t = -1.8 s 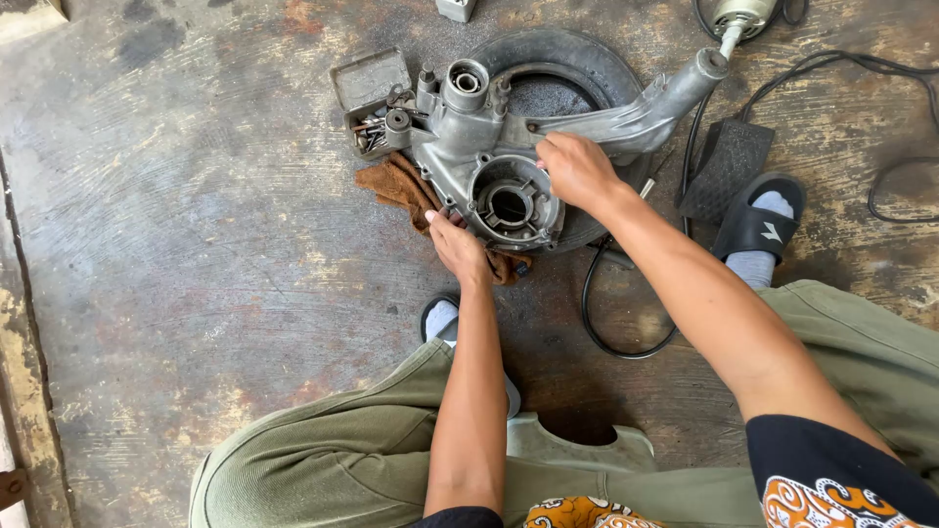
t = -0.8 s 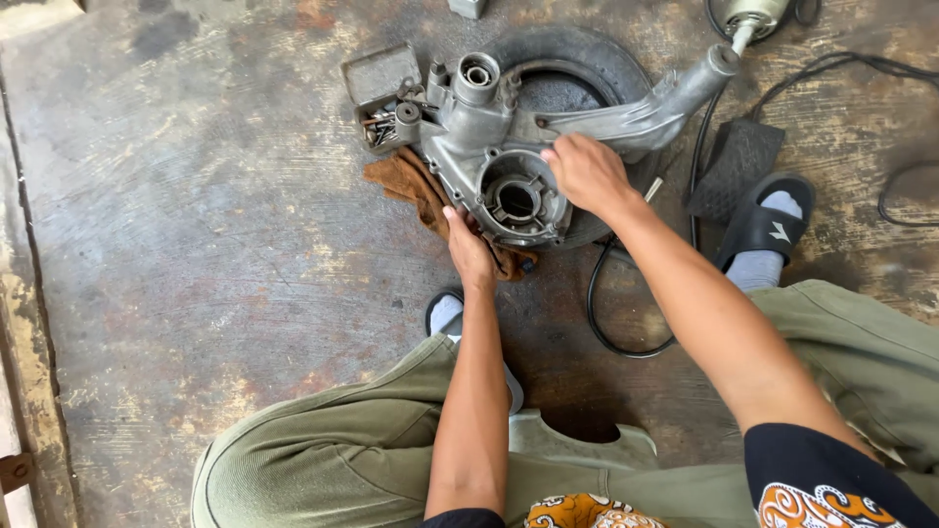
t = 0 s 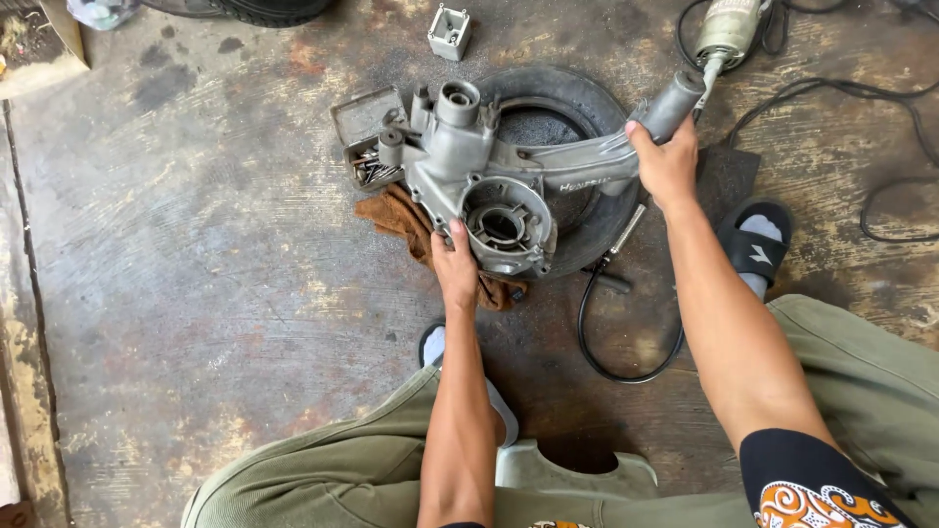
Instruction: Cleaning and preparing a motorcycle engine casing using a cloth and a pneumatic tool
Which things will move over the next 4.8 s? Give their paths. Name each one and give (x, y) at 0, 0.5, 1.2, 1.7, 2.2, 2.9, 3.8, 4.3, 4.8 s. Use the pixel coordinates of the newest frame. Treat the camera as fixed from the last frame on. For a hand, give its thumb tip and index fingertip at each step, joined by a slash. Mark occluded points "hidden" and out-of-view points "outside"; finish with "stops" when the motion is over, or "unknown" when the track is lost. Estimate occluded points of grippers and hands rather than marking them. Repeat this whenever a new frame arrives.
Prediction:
left hand: (455, 218)/(458, 230) (470, 163)/(472, 186) (479, 158)/(482, 181) (479, 148)/(480, 174) (478, 149)/(480, 174) (481, 152)/(482, 185) (477, 157)/(483, 185) (454, 168)/(469, 190) (543, 180)/(465, 142)
right hand: (627, 129)/(655, 110) (637, 132)/(661, 142) (577, 170)/(558, 161) (537, 230)/(526, 205) (520, 220)/(524, 205) (532, 217)/(535, 204) (544, 222)/(547, 170) (540, 218)/(551, 141) (537, 210)/(561, 127)

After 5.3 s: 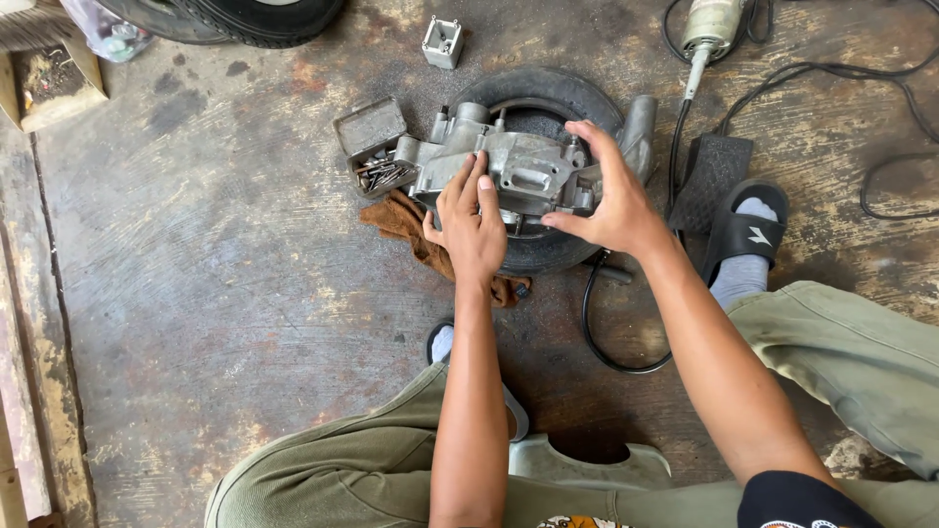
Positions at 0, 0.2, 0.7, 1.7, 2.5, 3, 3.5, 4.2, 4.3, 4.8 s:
grey metal engine casing: (514, 164) (513, 164) (516, 161) (521, 167) (510, 158) (509, 155) (523, 181) (512, 235) (512, 229) (525, 190)
left hand: (485, 181)/(483, 151) (479, 170)/(478, 147) (472, 164)/(463, 146) (481, 118)/(463, 58) (480, 148)/(484, 84) (482, 147)/(487, 80) (501, 212)/(501, 154) (494, 308)/(495, 277) (492, 305)/(493, 278) (526, 252)/(522, 251)
right hand: (542, 224)/(578, 125) (565, 213)/(598, 123) (614, 152)/(620, 114) (680, 135)/(674, 115) (561, 156)/(568, 116) (562, 149)/(574, 99) (579, 232)/(576, 152) (614, 158)/(640, 152) (621, 147)/(647, 136) (658, 113)/(701, 78)

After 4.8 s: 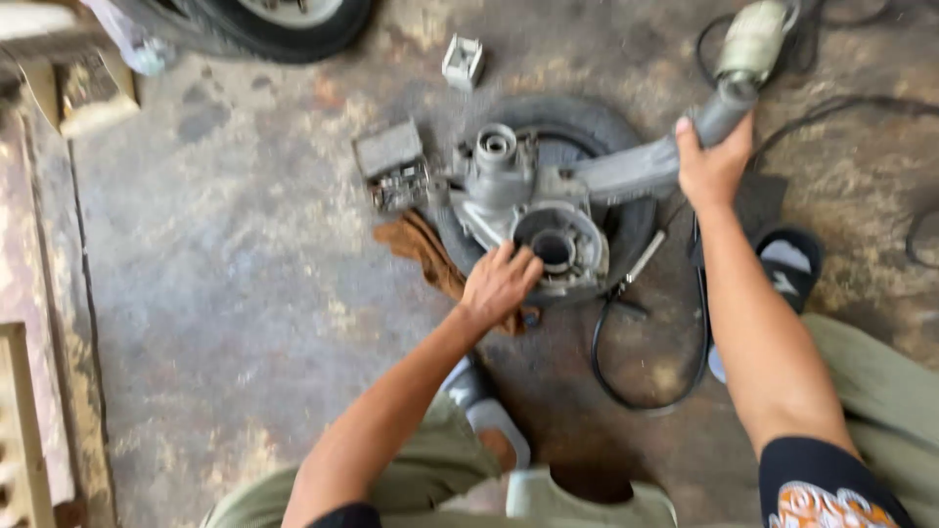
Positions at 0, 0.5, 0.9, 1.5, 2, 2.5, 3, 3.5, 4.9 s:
grey metal engine casing: (540, 202) (555, 200) (538, 176) (520, 187) (534, 207) (536, 200) (550, 178) (549, 175) (532, 184)
left hand: (537, 266)/(533, 266) (530, 256)/(491, 243) (474, 172)/(473, 136) (444, 172)/(424, 183) (510, 281)/(497, 276) (508, 300)/(485, 256) (480, 256)/(480, 204) (499, 233)/(483, 201) (493, 218)/(474, 192)
right hand: (683, 128)/(732, 94) (688, 156)/(741, 134) (602, 266)/(650, 268) (478, 357)/(506, 337) (481, 364)/(478, 321) (585, 227)/(606, 167) (573, 237)/(606, 199) (580, 210)/(586, 207) (690, 205)/(718, 181)

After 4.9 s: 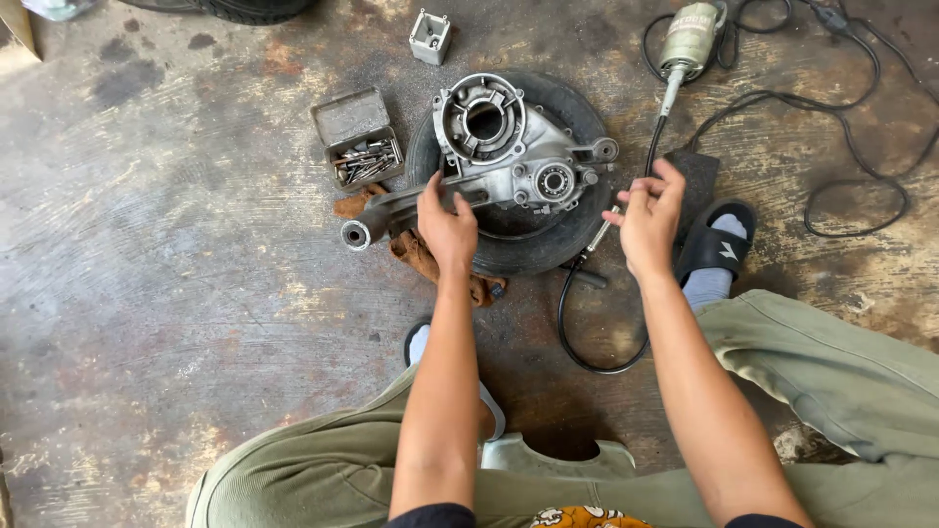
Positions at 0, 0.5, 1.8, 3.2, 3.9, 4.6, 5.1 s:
left hand: (457, 200)/(439, 173) (475, 217)/(471, 214) (522, 259)/(518, 253) (519, 275)/(512, 267) (520, 272)/(506, 254) (540, 202)/(513, 183) (570, 175)/(566, 200)
right hand: (639, 186)/(661, 165) (620, 215)/(624, 203) (634, 237)/(636, 227) (613, 243)/(619, 235) (620, 248)/(610, 251) (624, 222)/(624, 211) (615, 203)/(613, 187)

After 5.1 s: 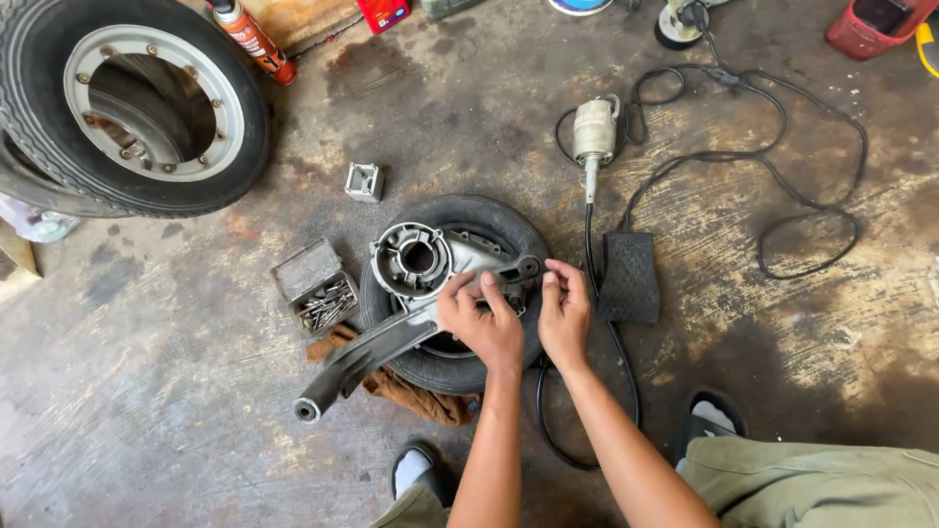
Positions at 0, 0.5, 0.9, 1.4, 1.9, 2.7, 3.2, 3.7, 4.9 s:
brown cloth: (396, 387) (396, 387) (396, 387) (396, 387) (396, 387) (396, 387) (374, 366) (387, 366) (461, 362)
left hand: (488, 273)/(492, 295) (447, 267)/(447, 261) (487, 305)/(482, 298) (492, 293)/(485, 293) (486, 296)/(480, 295) (445, 322)/(431, 311) (437, 358)/(406, 364) (396, 384)/(397, 380) (439, 368)/(448, 304)
right hand: (549, 279)/(544, 265) (559, 271)/(556, 258) (507, 285)/(499, 267) (506, 289)/(500, 270) (503, 292)/(498, 271) (507, 298)/(504, 270) (524, 329)/(526, 314) (476, 370)/(465, 366) (490, 297)/(485, 303)

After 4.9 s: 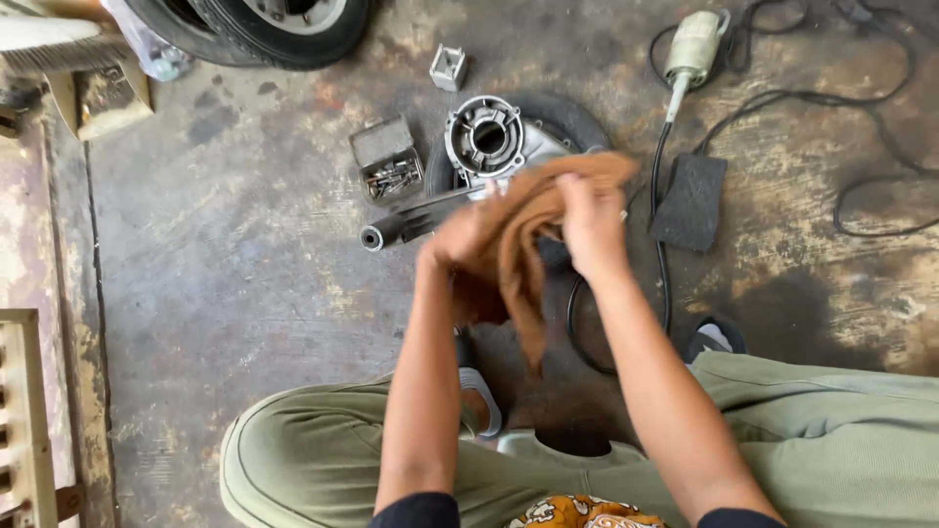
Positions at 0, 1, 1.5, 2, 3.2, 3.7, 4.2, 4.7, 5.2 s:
grey metal engine casing: (499, 158) (504, 191) (502, 197) (465, 193) (504, 207) (493, 211) (531, 177) (524, 178) (528, 167)
brown cloth: (521, 235) (623, 162) (614, 175) (652, 221) (587, 158) (560, 164) (628, 190) (532, 225) (526, 245)
left hand: (497, 250)/(519, 185) (508, 89)/(504, 130) (472, 134)/(458, 149) (418, 119)/(430, 146) (470, 138)/(460, 176) (483, 147)/(468, 182) (500, 132)/(488, 165) (478, 129)/(480, 165) (478, 127)/(482, 167)
right hand: (562, 173)/(555, 185) (621, 156)/(621, 154) (603, 190)/(613, 175) (650, 232)/(662, 222) (595, 187)/(587, 185) (569, 198)/(559, 192) (626, 208)/(651, 199) (524, 240)/(516, 232) (523, 291)/(523, 269)

